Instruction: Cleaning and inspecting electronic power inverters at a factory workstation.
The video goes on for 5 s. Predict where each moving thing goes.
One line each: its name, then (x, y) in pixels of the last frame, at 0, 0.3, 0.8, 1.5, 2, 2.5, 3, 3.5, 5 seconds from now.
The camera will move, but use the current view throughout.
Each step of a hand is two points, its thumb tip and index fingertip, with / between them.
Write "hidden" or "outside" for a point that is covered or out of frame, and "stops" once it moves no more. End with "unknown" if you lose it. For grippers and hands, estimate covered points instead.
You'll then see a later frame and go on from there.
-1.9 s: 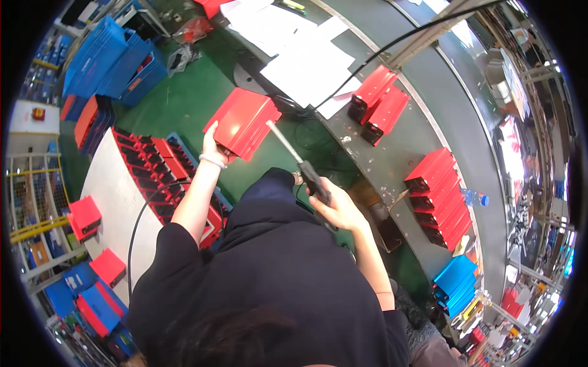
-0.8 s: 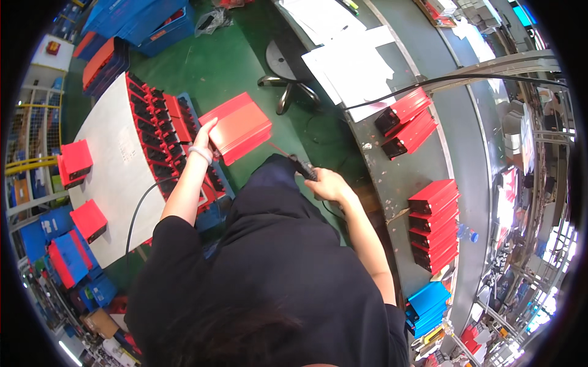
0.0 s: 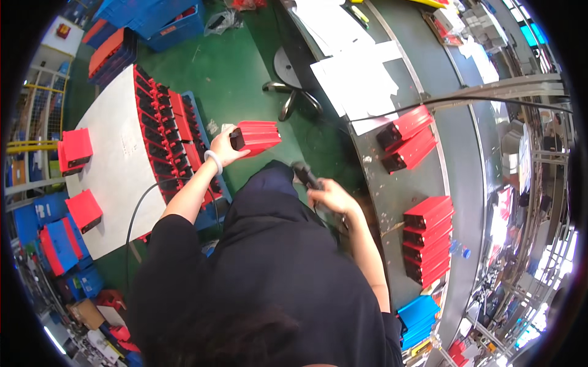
red power inverter: (255, 138) (260, 143) (267, 144) (324, 154) (347, 180) (341, 189) (350, 149) (367, 150) (396, 175)
black air blow gun: (304, 174) (316, 169) (341, 191) (421, 187) stops
dark gray cloth: (331, 217) (337, 221) (350, 228) (369, 195) (384, 166) (362, 185) (387, 207) (409, 177) (387, 211)
left hand: (248, 151)/(238, 126) (251, 158)/(246, 135) (255, 157)/(249, 131) (307, 162)/(311, 129) (330, 184)/(343, 151) (329, 190)/(343, 162) (326, 128)/(336, 136) (347, 128)/(355, 138) (384, 144)/(387, 157)
right hand: (310, 195)/(311, 195) (315, 189)/(317, 193) (339, 213)/(333, 207) (414, 186)/(415, 191) (396, 169)/(399, 155) (369, 194)/(366, 186) (397, 202)/(401, 210) (403, 185)/(410, 181) (382, 226)/(385, 213)

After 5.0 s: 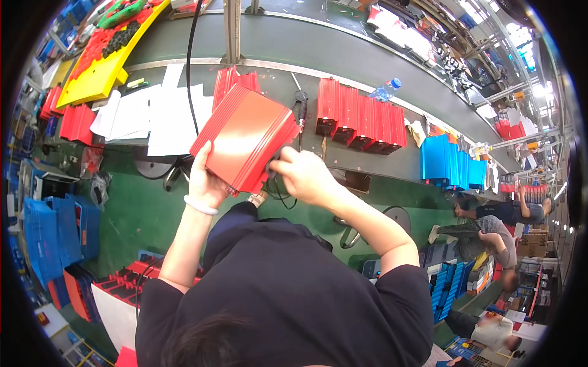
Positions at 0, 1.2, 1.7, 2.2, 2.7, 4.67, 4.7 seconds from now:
red power inverter: (245, 138) (260, 146) (268, 142) (275, 129) (278, 167) (281, 182) (280, 180)
dark gray cloth: (274, 163) (305, 143) (290, 169) (289, 212) (339, 188) (350, 190) (349, 189)
left hand: (206, 142)/(227, 139) (226, 140)/(245, 145) (238, 138)/(251, 142) (242, 126)/(258, 127) (236, 155)/(259, 150) (258, 171)/(261, 160) (257, 171)/(259, 159)
right hand: (288, 174)/(274, 166) (308, 156)/(309, 143) (292, 181)/(290, 172) (297, 204)/(291, 198) (345, 166)/(336, 165) (360, 168)/(353, 172) (357, 169)/(350, 174)

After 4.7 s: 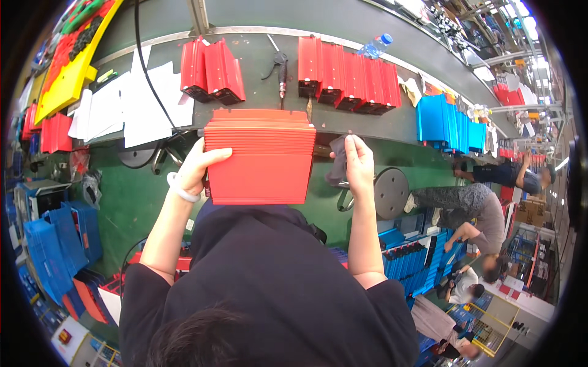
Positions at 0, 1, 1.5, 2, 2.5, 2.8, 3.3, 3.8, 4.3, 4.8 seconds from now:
red power inverter: (258, 157) (175, 185) (165, 207) (169, 219) (177, 208) (177, 209) (168, 195) (168, 192) (173, 178) (214, 154)
black air blow gun: (280, 61) (283, 58) (207, 184) (208, 193) (207, 190) (212, 187) (300, 64) (300, 56) (271, 66) (271, 66)
left hand: (230, 151)/(234, 136) (157, 195)/(160, 190) (156, 213)/(156, 209) (164, 224)/(158, 220) (181, 219)/(161, 216) (179, 217)/(161, 214) (143, 218)/(153, 203) (135, 215)/(154, 196) (139, 200)/(160, 182) (166, 155)/(190, 153)
right hand: (346, 137)/(338, 142) (285, 76)/(295, 67) (232, 188)/(237, 182) (225, 198)/(235, 194) (227, 194)/(234, 191) (235, 193)/(241, 190) (292, 76)/(289, 77) (294, 66)/(297, 71) (240, 86)/(236, 88) (243, 141)/(239, 122)

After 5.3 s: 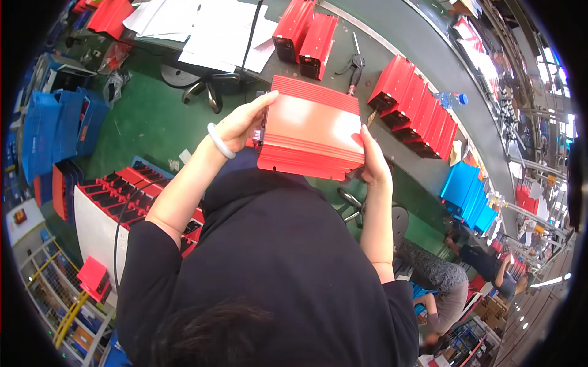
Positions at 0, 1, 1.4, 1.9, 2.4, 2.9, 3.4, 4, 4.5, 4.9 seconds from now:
red power inverter: (311, 128) (321, 134) (317, 123) (319, 126) (317, 127) (318, 121) (314, 133) (308, 126) (324, 125) (333, 114)
dark gray cloth: hidden (355, 175) (343, 173) (343, 170) (341, 169) (352, 170) hidden hidden hidden hidden
left hand: (275, 94)/(287, 108) (281, 108)/(299, 120) (271, 108)/(296, 119) (271, 113)/(297, 123) (272, 114)/(297, 124) (276, 115)/(295, 117) (274, 153)/(285, 101) (263, 148)/(279, 94) (287, 130)/(305, 95) (296, 114)/(318, 83)
right hand: (361, 123)/(340, 127) (384, 125)/(353, 123) (336, 152)/(350, 122) (332, 151)/(356, 121) (330, 151)/(354, 120) (377, 139)/(361, 126) (341, 169)/(349, 126) (332, 167)/(345, 122) (342, 156)/(362, 121) (349, 147)/(369, 116)

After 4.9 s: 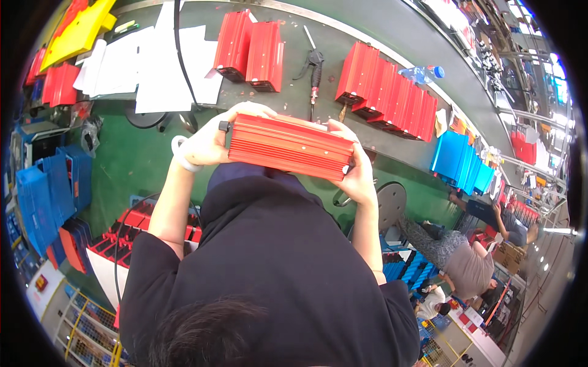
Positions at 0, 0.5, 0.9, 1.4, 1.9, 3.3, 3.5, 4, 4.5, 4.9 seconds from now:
red power inverter: (290, 146) (296, 130) (301, 149) (302, 158) (303, 161) (302, 159) (303, 158) (300, 163) (293, 169) (298, 163)
dark gray cloth: hidden hidden hidden hidden hidden hidden hidden (370, 123) (337, 106) (334, 119)
left hand: (253, 160)/(265, 121) (262, 112)/(273, 84) (276, 106)/(311, 103) (282, 112)/(324, 113) (280, 115)/(327, 116) (297, 114)/(324, 120) (301, 114)/(325, 119) (304, 107)/(326, 107) (299, 108)/(323, 102) (312, 101)/(335, 93)
right hand: (316, 172)/(331, 134) (319, 191)/(331, 156) (355, 147)/(351, 144) (321, 161)/(305, 155) (322, 169)/(297, 171) (319, 172)/(297, 172) (322, 156)/(306, 151) (307, 174)/(306, 167) (308, 173)/(312, 171) (309, 182)/(314, 178)

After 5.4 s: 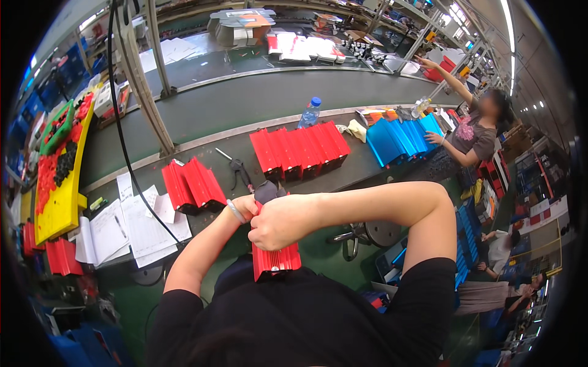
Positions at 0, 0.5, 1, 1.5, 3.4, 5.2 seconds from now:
red power inverter: (275, 240) (267, 239) (286, 233) (285, 237) hidden (282, 236)
dark gray cloth: (266, 192) (276, 187) (282, 183) (290, 178) (291, 192) hidden
left hand: (261, 209)/(266, 201) (287, 193)/(297, 188) (268, 201)/(278, 195) (267, 201)/(279, 196) unknown
right hand: (272, 238)/(273, 234) (271, 231)/(272, 228) (288, 220)/(279, 219) (283, 224)/(278, 223) (287, 234)/(286, 230) (315, 191)/(311, 189)

